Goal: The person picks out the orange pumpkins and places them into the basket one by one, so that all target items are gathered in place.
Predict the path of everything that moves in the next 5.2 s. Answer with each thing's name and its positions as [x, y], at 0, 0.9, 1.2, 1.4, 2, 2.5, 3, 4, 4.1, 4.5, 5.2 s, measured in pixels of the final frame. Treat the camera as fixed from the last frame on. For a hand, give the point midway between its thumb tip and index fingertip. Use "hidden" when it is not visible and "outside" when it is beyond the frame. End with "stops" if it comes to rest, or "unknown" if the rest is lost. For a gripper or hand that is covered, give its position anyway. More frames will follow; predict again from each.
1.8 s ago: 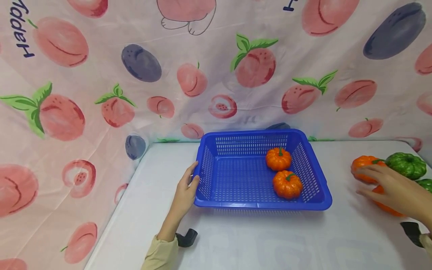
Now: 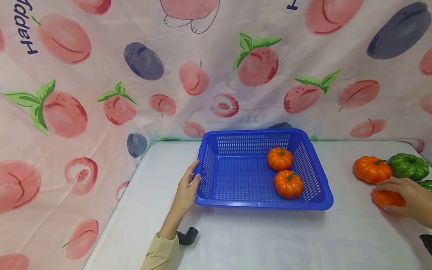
small orange pumpkin: [391, 200] [388, 197] [383, 193] [379, 189] [369, 181] [361, 176] [354, 171] [328, 162] [325, 162] [314, 162] [292, 163]
right hand: [383, 201] [379, 196] [374, 192] [371, 189] [358, 182] [351, 178] [343, 173] [317, 168] [314, 167] [303, 167] [285, 170]

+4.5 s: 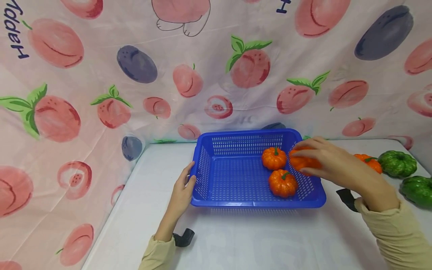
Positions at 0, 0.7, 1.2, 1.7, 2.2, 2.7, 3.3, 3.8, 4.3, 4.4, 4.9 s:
small orange pumpkin: [306, 160] [285, 162] [275, 166] [268, 170] [264, 172] [260, 174] [257, 176] [255, 178] [255, 179] [254, 179] [252, 182]
right hand: [296, 166] [279, 169] [268, 174] [260, 176] [256, 178] [254, 179] [250, 182] [247, 183] stops

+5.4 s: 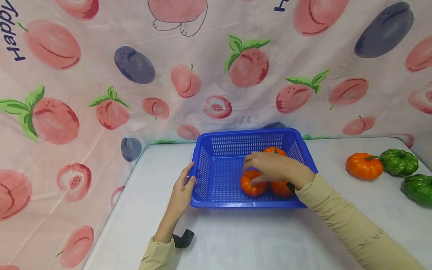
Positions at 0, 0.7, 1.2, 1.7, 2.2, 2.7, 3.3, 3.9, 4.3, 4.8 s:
right hand: [248, 179] [258, 172] [266, 167] [274, 161] [283, 160] [292, 158] [300, 157] [311, 157] [320, 158] [328, 160]

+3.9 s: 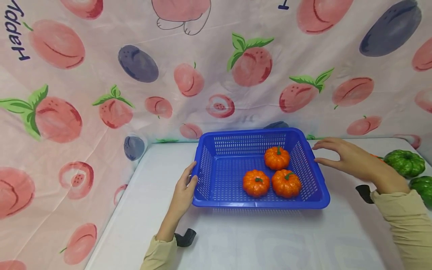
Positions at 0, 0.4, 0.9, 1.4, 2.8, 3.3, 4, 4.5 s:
small orange pumpkin: [377, 158] [377, 158] [377, 158] [377, 158] [366, 167] [365, 167] [360, 167] [354, 163]
right hand: [314, 157] [324, 158] [332, 160] [341, 161] [356, 164] [355, 164] [351, 164] [342, 160]

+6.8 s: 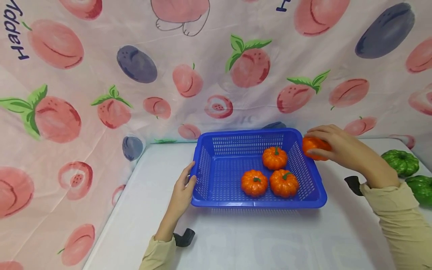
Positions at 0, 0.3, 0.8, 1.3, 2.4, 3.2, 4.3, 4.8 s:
small orange pumpkin: [317, 148] [312, 146] [301, 145] [288, 146] [268, 151] [257, 157] stops
right hand: [307, 146] [302, 145] [291, 146] [279, 148] [259, 152] [248, 159] [244, 158] [244, 158]

